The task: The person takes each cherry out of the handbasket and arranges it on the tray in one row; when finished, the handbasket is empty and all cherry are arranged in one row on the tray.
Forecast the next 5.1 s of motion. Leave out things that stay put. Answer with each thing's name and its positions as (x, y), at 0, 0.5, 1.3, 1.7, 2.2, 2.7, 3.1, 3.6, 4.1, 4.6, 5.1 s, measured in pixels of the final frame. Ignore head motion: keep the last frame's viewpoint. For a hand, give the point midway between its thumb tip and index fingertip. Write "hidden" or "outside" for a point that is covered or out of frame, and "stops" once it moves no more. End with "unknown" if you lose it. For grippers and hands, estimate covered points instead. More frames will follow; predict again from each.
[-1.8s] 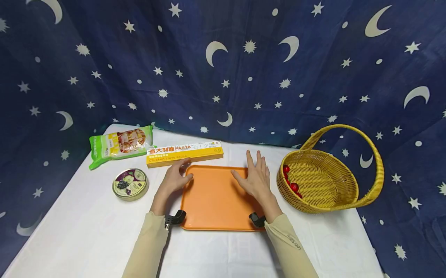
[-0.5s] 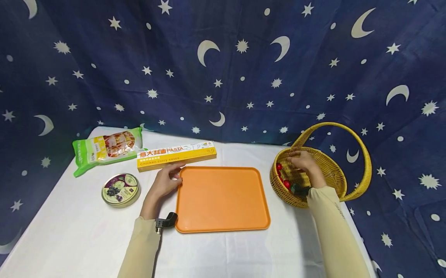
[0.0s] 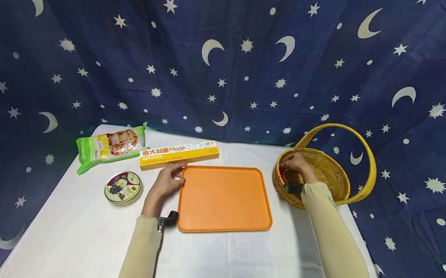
dark red cherry: (282, 170) (291, 153) (202, 182) (195, 186) stops
red cherry: hidden hidden hidden hidden hidden hidden hidden (285, 170) (289, 160) (225, 182) (207, 185)
right hand: (284, 165) (292, 151) (203, 183) (197, 187) (212, 176) (293, 163) (285, 170) (284, 171) (288, 159) (225, 182) (205, 188)

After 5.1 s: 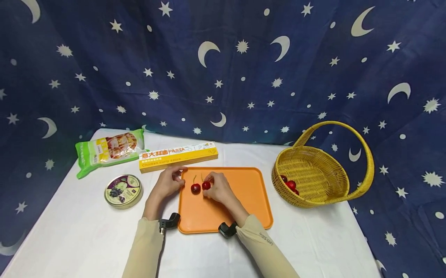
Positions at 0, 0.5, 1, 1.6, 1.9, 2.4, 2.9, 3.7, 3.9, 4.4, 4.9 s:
red cherry: (284, 178) (284, 178) (284, 178) (284, 178) (284, 178) (284, 177) (287, 167) (238, 176) (222, 184) (214, 187) (214, 187)
right hand: (205, 189) (204, 190) (216, 180) (289, 167) (288, 172) (283, 177) (290, 165) (240, 177) (223, 184) (215, 186) (231, 176)

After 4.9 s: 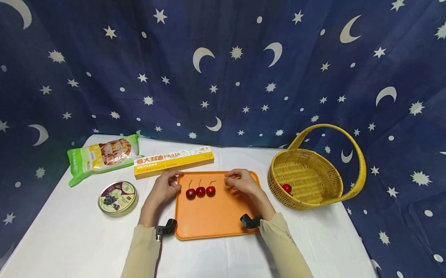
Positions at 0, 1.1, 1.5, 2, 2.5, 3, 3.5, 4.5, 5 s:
red cherry: (286, 188) (286, 188) (288, 184) (292, 175) (273, 166) (247, 173) (224, 187) (220, 190) (220, 191)
right hand: (228, 180) (288, 189) (291, 185) (294, 174) (273, 167) (246, 173) (227, 187) (226, 189) (271, 167)

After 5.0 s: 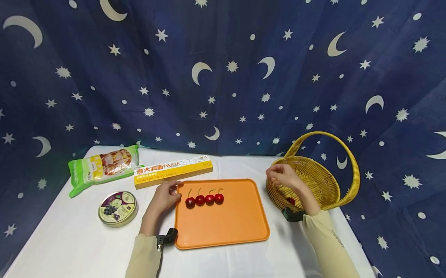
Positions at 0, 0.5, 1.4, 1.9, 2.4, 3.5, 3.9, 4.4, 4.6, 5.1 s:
red cherry: (291, 201) (291, 201) (286, 186) (275, 170) (252, 180) (228, 195) stops
right hand: (269, 174) (292, 192) (287, 184) (278, 168) (252, 182) (227, 197) (228, 196) (230, 196) (232, 192) (263, 171)

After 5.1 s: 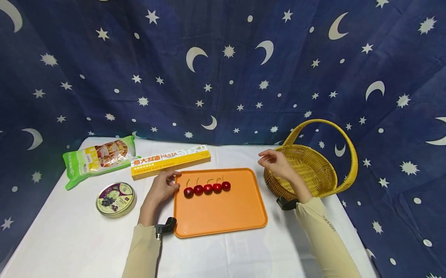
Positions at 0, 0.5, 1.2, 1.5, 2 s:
right hand: (261, 161) (281, 173) (277, 166) (271, 159) unknown

